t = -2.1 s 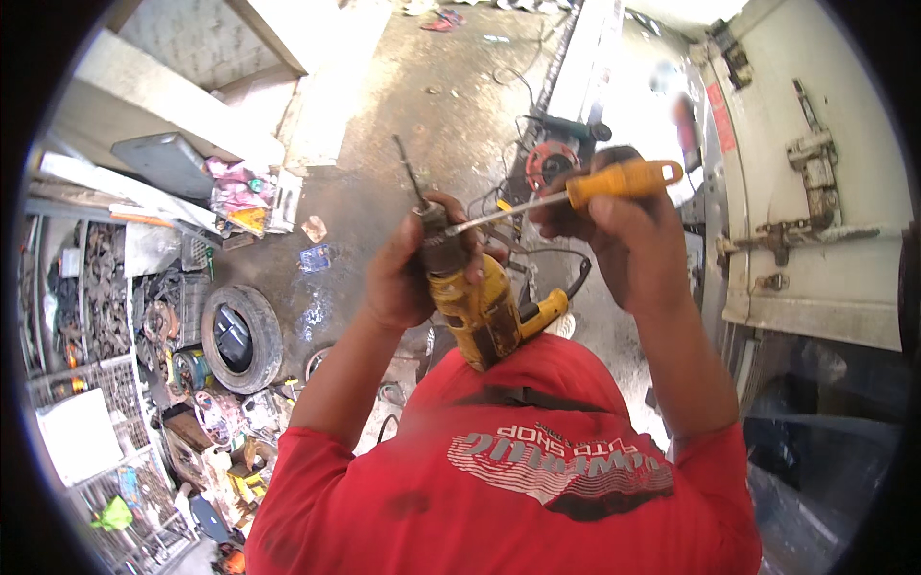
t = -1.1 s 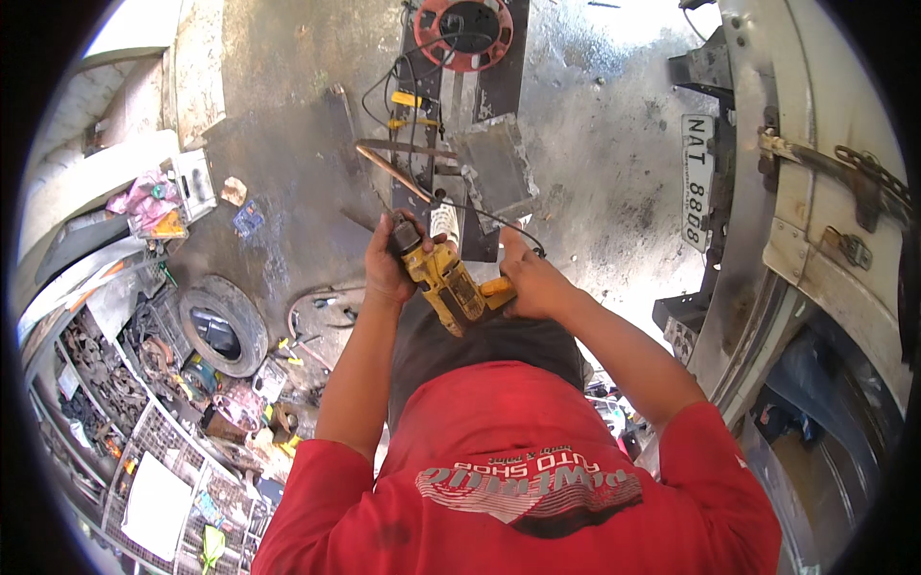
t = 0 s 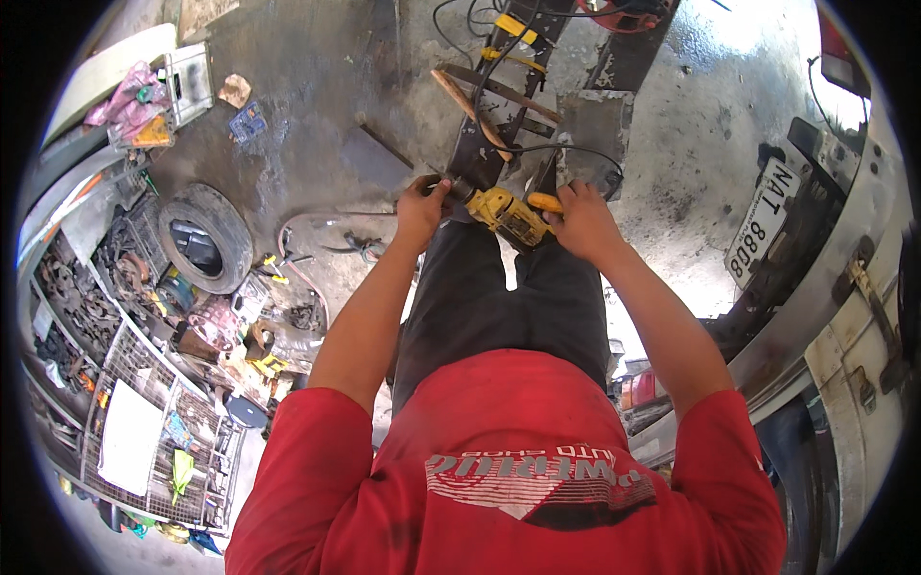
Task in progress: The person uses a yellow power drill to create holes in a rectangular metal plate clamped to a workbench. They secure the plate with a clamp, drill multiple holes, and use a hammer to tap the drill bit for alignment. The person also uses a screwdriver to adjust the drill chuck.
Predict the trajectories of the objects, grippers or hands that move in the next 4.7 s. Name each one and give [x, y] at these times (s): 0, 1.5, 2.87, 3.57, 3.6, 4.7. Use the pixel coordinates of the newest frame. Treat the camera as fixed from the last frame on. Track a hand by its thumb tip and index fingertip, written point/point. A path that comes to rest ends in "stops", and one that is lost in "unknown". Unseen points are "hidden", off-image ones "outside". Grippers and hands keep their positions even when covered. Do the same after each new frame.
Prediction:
orange-handled screwdriver: [545, 203] [411, 169] [425, 186] [435, 199] [432, 196] [443, 188]
wooden-handled hammer: [471, 112] [472, 94] [463, 162] [424, 218] [442, 200] [411, 216]
left hand: [446, 180]/[445, 183] [433, 179]/[420, 166] [452, 188]/[439, 182] [460, 199]/[455, 192] [456, 197]/[451, 191] [458, 191]/[453, 191]
right hand: [550, 215]/[562, 197] [478, 138]/[474, 124] [474, 180]/[473, 154] [456, 233]/[403, 209] [467, 221]/[418, 194] [445, 238]/[390, 208]

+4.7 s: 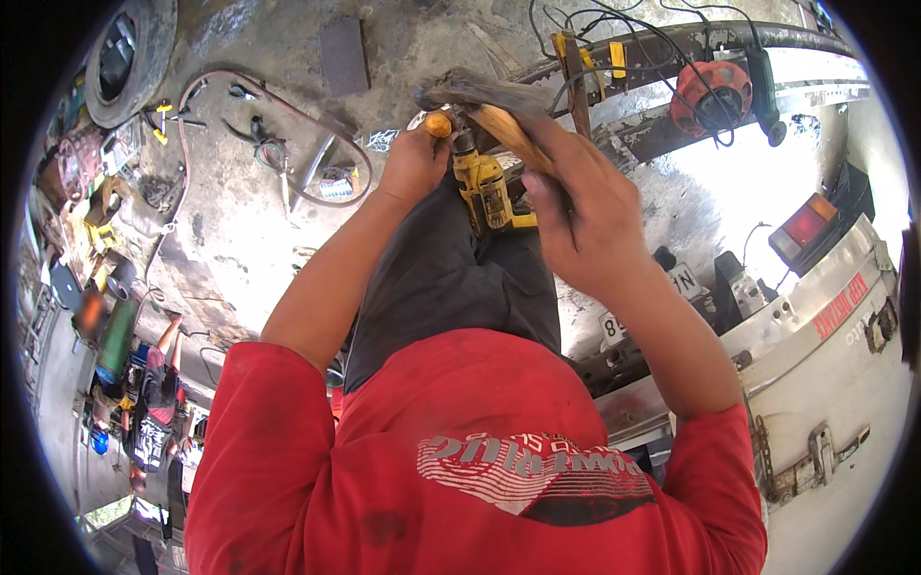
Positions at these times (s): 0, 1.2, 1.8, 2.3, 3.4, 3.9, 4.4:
yellow power drill: [485, 190] [491, 192] [490, 192] [492, 190] [502, 198] stops
orange-handled screwdriver: [437, 125] [435, 117] [420, 107] [450, 121] [461, 128] [440, 114] [413, 107]
wooden-handled hammer: [509, 135] [576, 166] [574, 165] [506, 130] [567, 205] [554, 201] [558, 203]
left hand: [453, 138]/[442, 135] [447, 136]/[445, 126] [448, 131]/[447, 119] [450, 141]/[450, 129] [486, 152]/[441, 149] [458, 155]/[426, 133] [436, 134]/[419, 124]
right hand: [533, 181]/[522, 113] [582, 200]/[586, 156] [580, 199]/[581, 157] [535, 166]/[523, 109] [562, 222]/[573, 197] [550, 218]/[562, 195] [552, 218]/[564, 198]

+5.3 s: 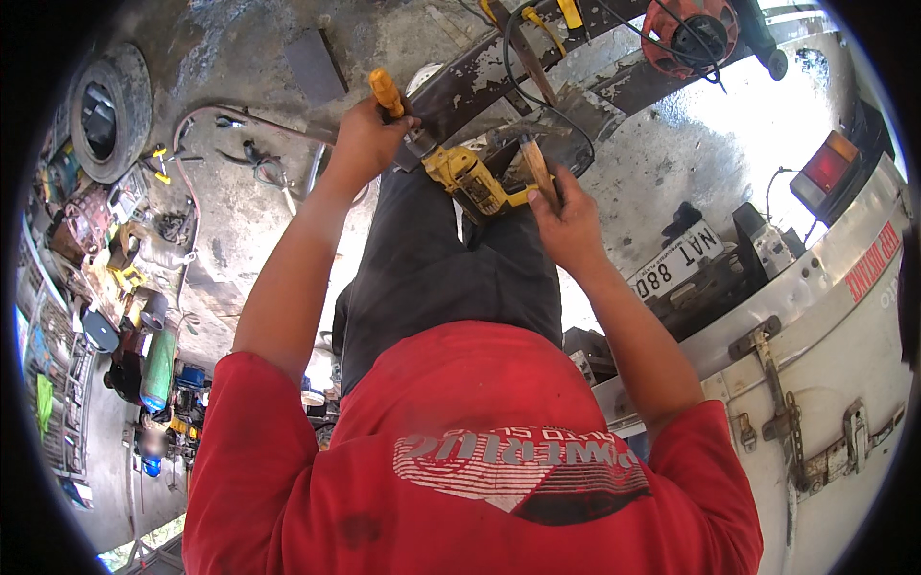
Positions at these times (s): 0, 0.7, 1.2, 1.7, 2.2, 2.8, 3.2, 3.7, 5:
orange-handled screwdriver: [387, 95] [430, 90] [426, 82] [439, 93] [367, 103] [391, 121] [392, 121] [379, 60] [432, 65]
wooden-handled hammer: [540, 171] [547, 85] [521, 77] [529, 74] [594, 134] [562, 155] [551, 162] [554, 164] [553, 151]
left hand: [407, 120]/[398, 112] [432, 121]/[421, 101] [426, 119]/[419, 96] [429, 125]/[423, 102] [388, 123]/[362, 127] [424, 143]/[396, 156] [423, 139]/[390, 155] [394, 84]/[390, 84] [434, 100]/[429, 92]
right hand: [534, 192]/[548, 166] [543, 121]/[545, 96] [528, 98]/[531, 72] [547, 79]/[555, 51] [586, 138]/[587, 117] [557, 169]/[562, 151] [547, 177]/[550, 157] [548, 178]/[551, 160] [549, 166]/[556, 148]

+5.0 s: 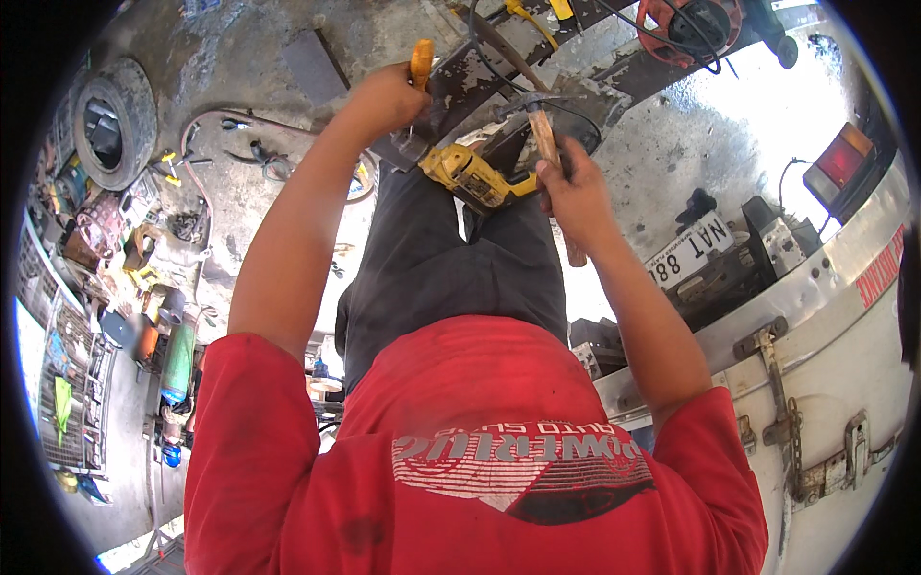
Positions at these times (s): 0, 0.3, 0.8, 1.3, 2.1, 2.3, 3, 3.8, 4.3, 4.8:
yellow power drill: [466, 175] [466, 175] [463, 176] [463, 176] [463, 176] [463, 176] [463, 176] [471, 174] [460, 160] [445, 176]
orange-handled screwdriver: [420, 66] [432, 56] [401, 63] [403, 67] [422, 76] [424, 76] [401, 63] [367, 123] [365, 114] [368, 123]
wooden-handled hammer: [547, 148] [553, 124] [536, 98] [525, 92] [620, 41] [493, 47] [600, 62] [493, 99] [523, 118] [523, 118]
left hand: [424, 102]/[420, 93] [433, 94]/[431, 88] [416, 95]/[413, 89] [416, 99]/[414, 94] [422, 111]/[422, 106] [423, 111]/[424, 105] [403, 100]/[397, 89] [395, 128]/[389, 140] [389, 119]/[388, 130] [399, 132]/[398, 135]
right hand: [541, 165]/[550, 144] [544, 138]/[551, 118] [531, 120]/[536, 95] [521, 113]/[525, 87] outside [497, 47]/[501, 18] [557, 5]/outside [518, 131]/[509, 93] [458, 192]/[471, 138] [445, 206]/[468, 143]

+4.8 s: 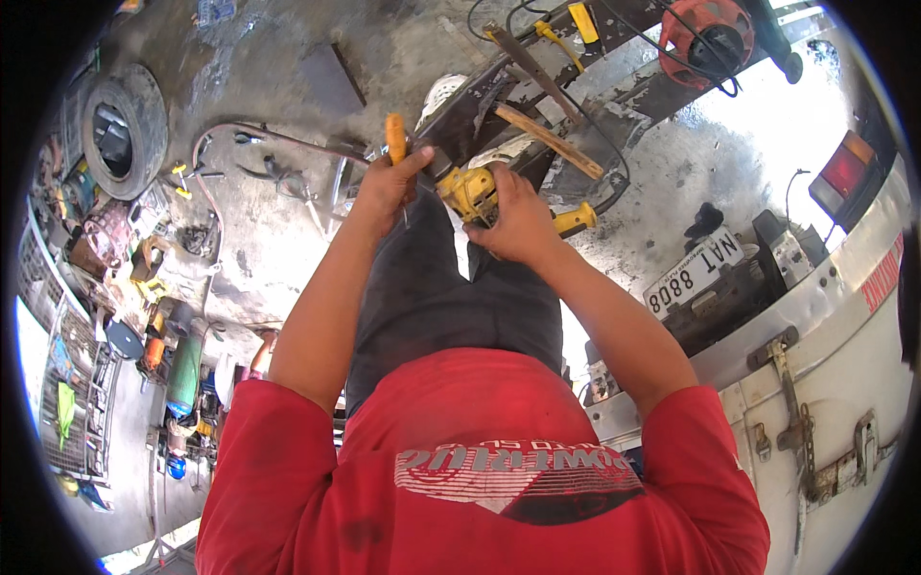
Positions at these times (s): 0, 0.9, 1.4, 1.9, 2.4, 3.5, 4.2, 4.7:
yellow power drill: [475, 197] [450, 206] [348, 185] hidden [896, 360] [628, 353] [692, 379] [578, 307]
orange-handled screwdriver: [396, 141] [308, 111] [116, 62] [429, 64] [558, 122] [544, 41] [355, 151] [387, 143]
wooden-handled hammer: [547, 139] [547, 139] [547, 139] [547, 139] [547, 139] [547, 139] [384, 147] [413, 144]
left hand: [429, 152]/[425, 154] [345, 98]/[405, 103] [163, 27]/[250, 1] [292, 41]/[309, 16] [545, 131]/[564, 102] [507, 34]/[524, 19] [346, 180]/[348, 137] [387, 174]/[376, 139]
right hand: [473, 227]/[496, 164] [489, 290]/[504, 156] [464, 240]/[466, 179] [550, 250]/[638, 55] unknown

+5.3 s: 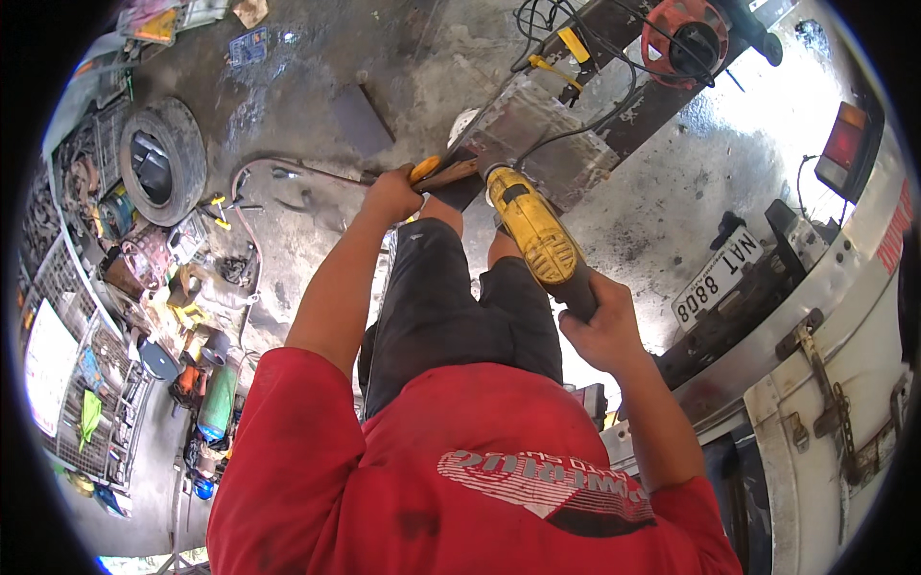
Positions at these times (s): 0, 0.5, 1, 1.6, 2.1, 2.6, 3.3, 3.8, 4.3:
yellow power drill: [535, 230] [520, 234] [527, 211] [522, 208] [562, 209] [555, 200] [552, 190] [551, 184] [534, 177]
right hand: [565, 316]/[562, 274] [556, 314]/[559, 271] [571, 295]/[572, 263] [565, 288]/[569, 257] [600, 307]/[598, 277] [594, 291]/[594, 267] [593, 279]/[596, 253] [592, 272]/[595, 244] [578, 258]/[584, 234]

